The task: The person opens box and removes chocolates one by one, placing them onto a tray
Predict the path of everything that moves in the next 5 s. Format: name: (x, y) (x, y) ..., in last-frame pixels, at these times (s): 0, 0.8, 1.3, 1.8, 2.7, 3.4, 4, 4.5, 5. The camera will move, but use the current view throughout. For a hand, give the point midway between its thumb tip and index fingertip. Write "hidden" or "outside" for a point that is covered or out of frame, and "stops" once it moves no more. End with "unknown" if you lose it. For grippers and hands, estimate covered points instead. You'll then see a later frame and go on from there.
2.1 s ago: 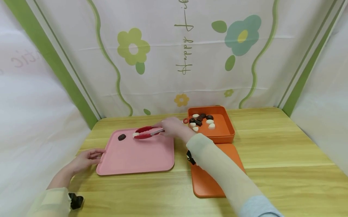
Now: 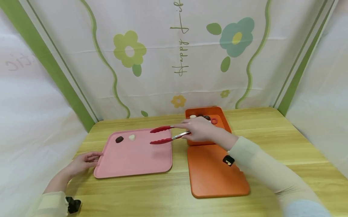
red-tipped metal tongs: (180, 131) (217, 126) (237, 122) (243, 119) (238, 121) (237, 122) (237, 118) (224, 117) (211, 118)
white heart-shaped chocolate: (209, 127) (209, 127) (209, 127) (209, 127) (209, 127) (208, 126) (203, 121) (190, 119) (178, 120)
right hand: (177, 133) (214, 129) (232, 126) (238, 122) (232, 125) (232, 125) (229, 121) (220, 120) (207, 121)

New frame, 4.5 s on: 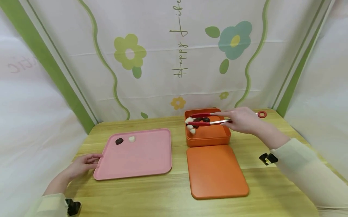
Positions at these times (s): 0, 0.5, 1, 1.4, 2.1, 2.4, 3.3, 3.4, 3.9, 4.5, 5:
red-tipped metal tongs: (223, 118) (210, 119) (197, 122) (188, 122) (176, 124) (172, 125) (169, 130) (169, 130) (173, 129) (190, 124) (216, 118)
white heart-shaped chocolate: (189, 121) (178, 121) (167, 125) (159, 126) (151, 128) (148, 129) (146, 136) stops
right hand: (219, 121) (206, 122) (193, 124) (184, 125) (172, 127) (169, 127) (164, 133) (165, 133) (168, 131) (188, 127) (213, 121)

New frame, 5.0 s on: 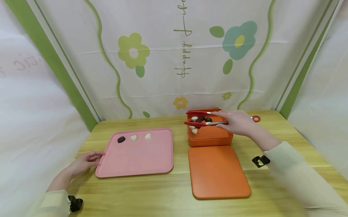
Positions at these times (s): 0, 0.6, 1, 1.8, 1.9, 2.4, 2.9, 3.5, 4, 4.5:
red-tipped metal tongs: (219, 118) (232, 124) (231, 126) (225, 129) (224, 129) (224, 129) (225, 127) (229, 124) (230, 122) (220, 122)
white heart-shaped chocolate: (194, 131) (194, 131) (194, 131) (194, 131) (194, 131) (195, 131) (195, 128) (196, 124) (194, 121) (185, 122)
right hand: (215, 121) (226, 127) (225, 129) (219, 132) (218, 132) (218, 132) (220, 130) (225, 127) (225, 125) (215, 125)

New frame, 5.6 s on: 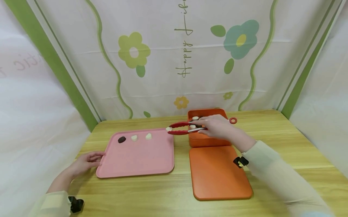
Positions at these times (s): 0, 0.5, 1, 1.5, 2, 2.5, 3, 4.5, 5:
red-tipped metal tongs: (199, 126) (190, 128) (187, 129) (186, 129) (193, 125) (207, 129) (222, 129) (229, 124) (222, 124)
white heart-shaped chocolate: (169, 129) (164, 132) (162, 135) stops
right hand: (194, 129) (186, 130) (182, 131) (181, 132) (190, 128) (204, 132) (218, 131) (223, 127) (217, 127)

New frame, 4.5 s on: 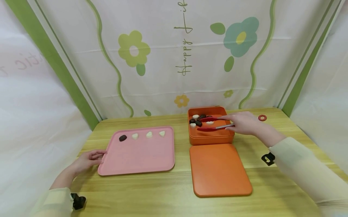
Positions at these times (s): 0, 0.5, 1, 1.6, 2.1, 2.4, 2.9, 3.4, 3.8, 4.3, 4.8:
red-tipped metal tongs: (229, 122) (222, 122) (221, 124) (221, 124) (225, 124) (228, 122) (221, 121) (206, 122) (192, 125) (176, 129) (163, 136)
white heart-shaped chocolate: (193, 125) (193, 125) (193, 125) (192, 127) (196, 124) (197, 121) (188, 120) (175, 123) (162, 127) (149, 133) (137, 142)
right hand: (223, 125) (217, 125) (216, 127) (214, 127) (219, 126) (223, 125) (217, 124) (203, 126) (189, 128) (172, 132) (159, 139)

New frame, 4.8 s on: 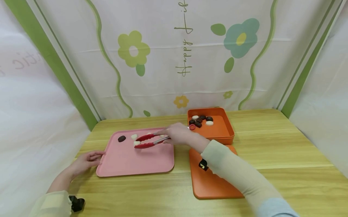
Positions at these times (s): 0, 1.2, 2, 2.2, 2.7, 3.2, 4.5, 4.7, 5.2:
red-tipped metal tongs: (163, 137) (143, 141) (143, 142) (144, 141) (152, 139) (166, 139) (225, 123) (228, 123) (229, 124)
white heart-shaped chocolate: (136, 143) (119, 147) stops
right hand: (158, 140) (138, 144) (138, 145) (140, 145) (148, 142) (162, 142) (221, 126) stops

